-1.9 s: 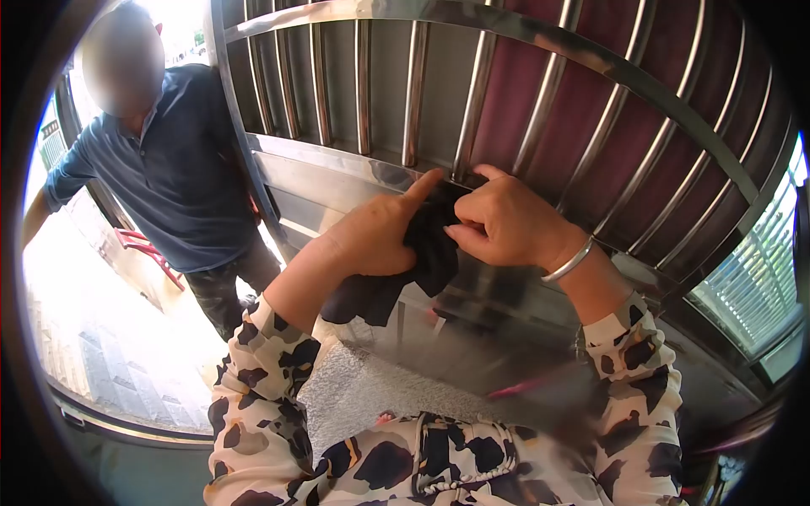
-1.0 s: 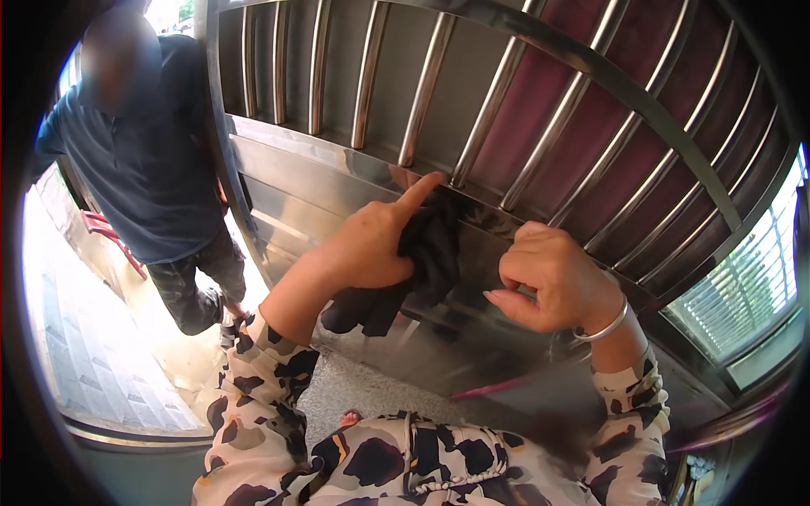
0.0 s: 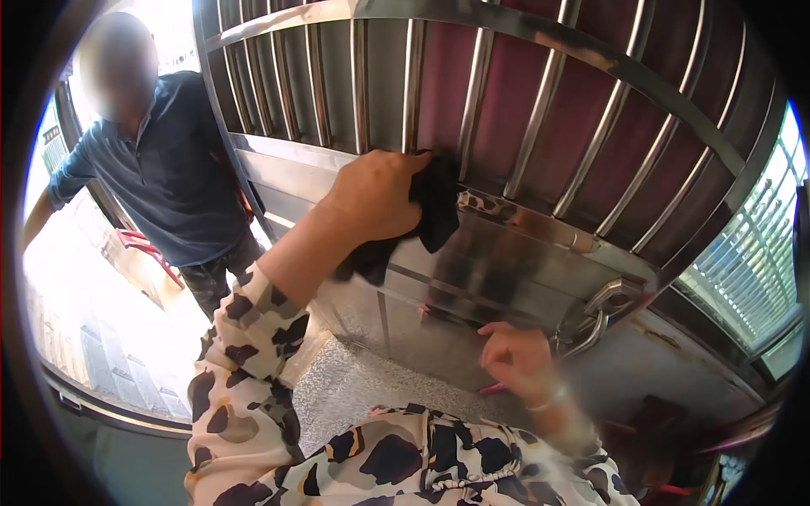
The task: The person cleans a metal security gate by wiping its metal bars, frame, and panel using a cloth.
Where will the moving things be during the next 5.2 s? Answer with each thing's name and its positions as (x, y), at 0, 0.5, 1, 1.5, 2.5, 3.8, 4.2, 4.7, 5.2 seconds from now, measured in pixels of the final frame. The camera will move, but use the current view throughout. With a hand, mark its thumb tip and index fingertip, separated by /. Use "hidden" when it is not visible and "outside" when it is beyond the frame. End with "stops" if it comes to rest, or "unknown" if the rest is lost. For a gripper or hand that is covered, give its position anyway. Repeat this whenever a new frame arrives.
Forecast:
dark gray cloth: (425, 213) (463, 266) (498, 154) (494, 228) (511, 228) (602, 312) (500, 284) (551, 342) (521, 293)
left hand: (405, 200)/(426, 159) (440, 255)/(465, 188) (486, 143)/(454, 89) (467, 234)/(475, 184) (378, 230)/(368, 178) (411, 151)/(399, 118) stops
right hand: (492, 366)/(497, 366) (527, 364)/(526, 365) (553, 374)/(550, 374) (539, 344)/(545, 313) (521, 192)/(498, 154) (580, 237)/(554, 223) (486, 213)/(484, 189) (550, 276)/(543, 258) (508, 222)/(510, 206)

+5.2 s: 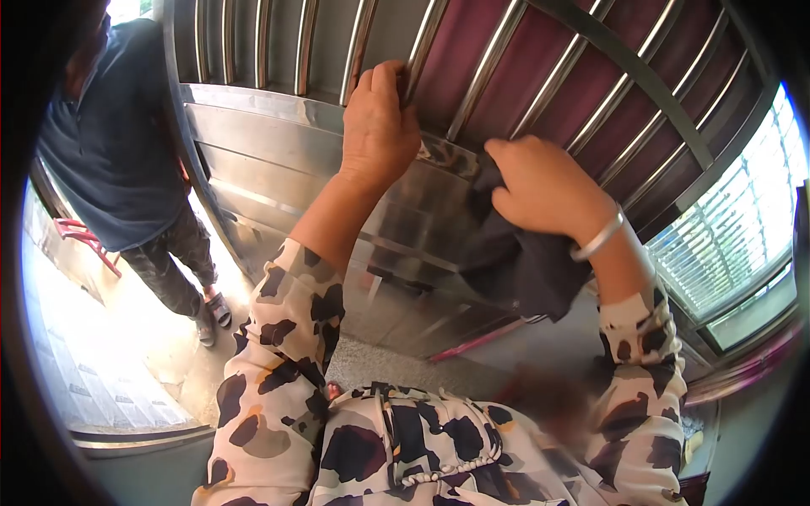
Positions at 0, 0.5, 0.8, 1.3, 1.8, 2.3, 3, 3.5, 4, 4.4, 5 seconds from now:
dark gray cloth: (521, 256) (519, 164) (512, 223) (617, 263) (550, 225) (542, 243) (562, 247) (555, 282) (583, 167) (543, 238) (602, 288)
right hand: (510, 186)/(509, 170) (565, 99)/(585, 76) (543, 157)/(549, 126) (589, 207)/(572, 196) (572, 178)/(567, 153) (548, 193)/(536, 168) (603, 234)/(602, 222) (579, 221)/(567, 206) (627, 121)/(645, 97) (575, 212)/(570, 181) (628, 253)/(616, 237)

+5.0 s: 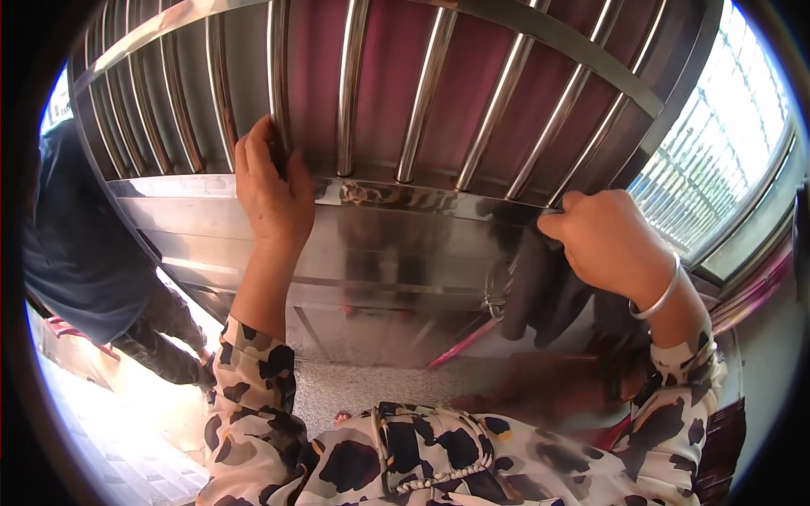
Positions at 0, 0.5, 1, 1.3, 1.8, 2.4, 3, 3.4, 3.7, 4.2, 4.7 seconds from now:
dark gray cloth: (553, 288) (459, 272) (501, 259) (494, 265) (475, 255) (503, 234) (522, 271) (540, 180) (512, 212) (515, 246) (572, 287)
right hand: (578, 242)/(559, 227) (501, 224)/(482, 190) (542, 225)/(514, 192) (542, 226)/(525, 210) (514, 224)/(505, 193) (531, 194)/(547, 172) (558, 255)/(555, 223) (570, 145)/(617, 107) (541, 201)/(571, 148) (551, 229)/(546, 178) (596, 248)/(581, 231)

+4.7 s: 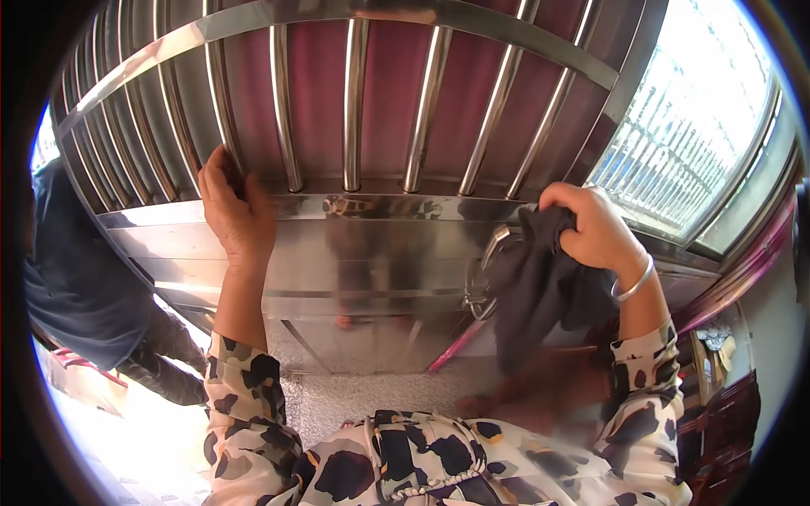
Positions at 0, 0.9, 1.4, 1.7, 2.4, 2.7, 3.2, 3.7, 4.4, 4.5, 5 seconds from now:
dark gray cloth: (542, 278) (500, 272) (520, 203) (502, 249) (514, 308) (540, 268) (508, 258) (525, 263) (520, 253) (518, 270) (530, 219)
right hand: (564, 235)/(545, 219) (539, 258)/(528, 225) (552, 185)/(582, 113) (529, 246)/(544, 184) (534, 281)/(529, 254) (568, 255)/(576, 213) (535, 233)/(541, 185) (563, 260)/(583, 212) (556, 239)/(555, 193) (555, 258)/(563, 220) (566, 215)/(577, 189)

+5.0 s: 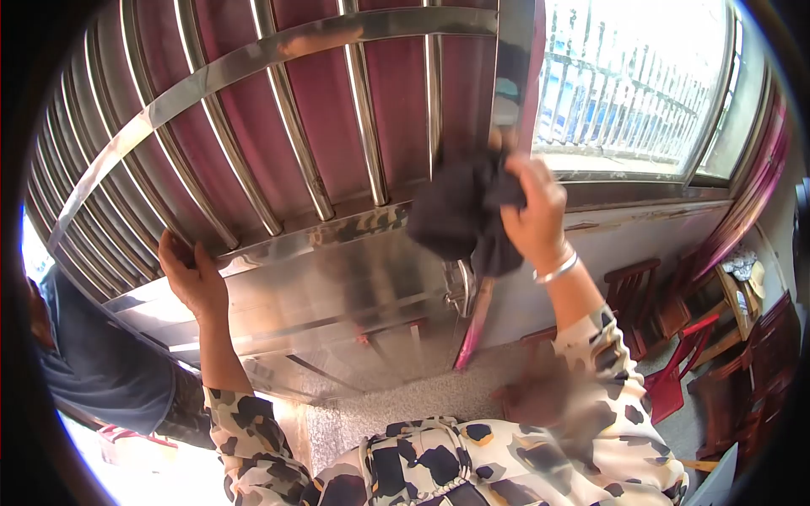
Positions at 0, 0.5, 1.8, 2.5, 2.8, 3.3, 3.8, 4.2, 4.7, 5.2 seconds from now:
dark gray cloth: (466, 213) (476, 239) (393, 263) (379, 256) (372, 261) (339, 271) (454, 227) (288, 328) (458, 225) (383, 329)
left hand: (194, 244)/(169, 228) (192, 245)/(168, 230) (195, 244)/(170, 228) (194, 241)/(169, 227) (193, 243)/(169, 226) (197, 243)/(172, 227) (196, 246)/(170, 228) (202, 246)/(177, 224) (198, 245)/(173, 227) (199, 274)/(164, 253)
right hand: (511, 196)/(509, 164) (506, 228)/(498, 171) (441, 225)/(410, 180) (427, 231)/(413, 168) (420, 257)/(405, 191) (375, 243)/(349, 198) (516, 218)/(525, 182) (302, 334)/(288, 322) (521, 208)/(517, 173) (418, 305)/(398, 289)

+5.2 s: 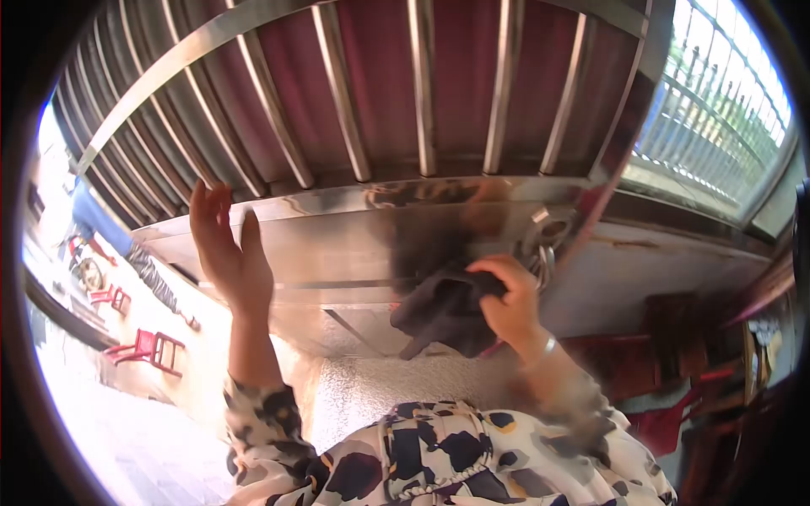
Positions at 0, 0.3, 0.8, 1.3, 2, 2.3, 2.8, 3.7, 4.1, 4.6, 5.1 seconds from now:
dark gray cloth: (447, 310) (428, 326) (311, 202) (369, 230) (226, 15) (100, 113) (131, 127) (141, 138) (73, 139) (113, 138) (131, 139)
left hand: (249, 212)/(211, 182) (450, 373)/(402, 279) (291, 213)/(263, 151) (344, 223)/(328, 160) (230, 5)/outside unknown
right hand: (490, 291)/(474, 269) (454, 332)/(429, 302) (642, 172)/(668, 148) (582, 164)/(593, 171) (586, 165)/(614, 143) (585, 158)/(611, 137) (588, 161)/(609, 141) (587, 158)/(620, 139) (586, 160)/(620, 140) (586, 162)/(616, 141) (584, 159)/(614, 138)

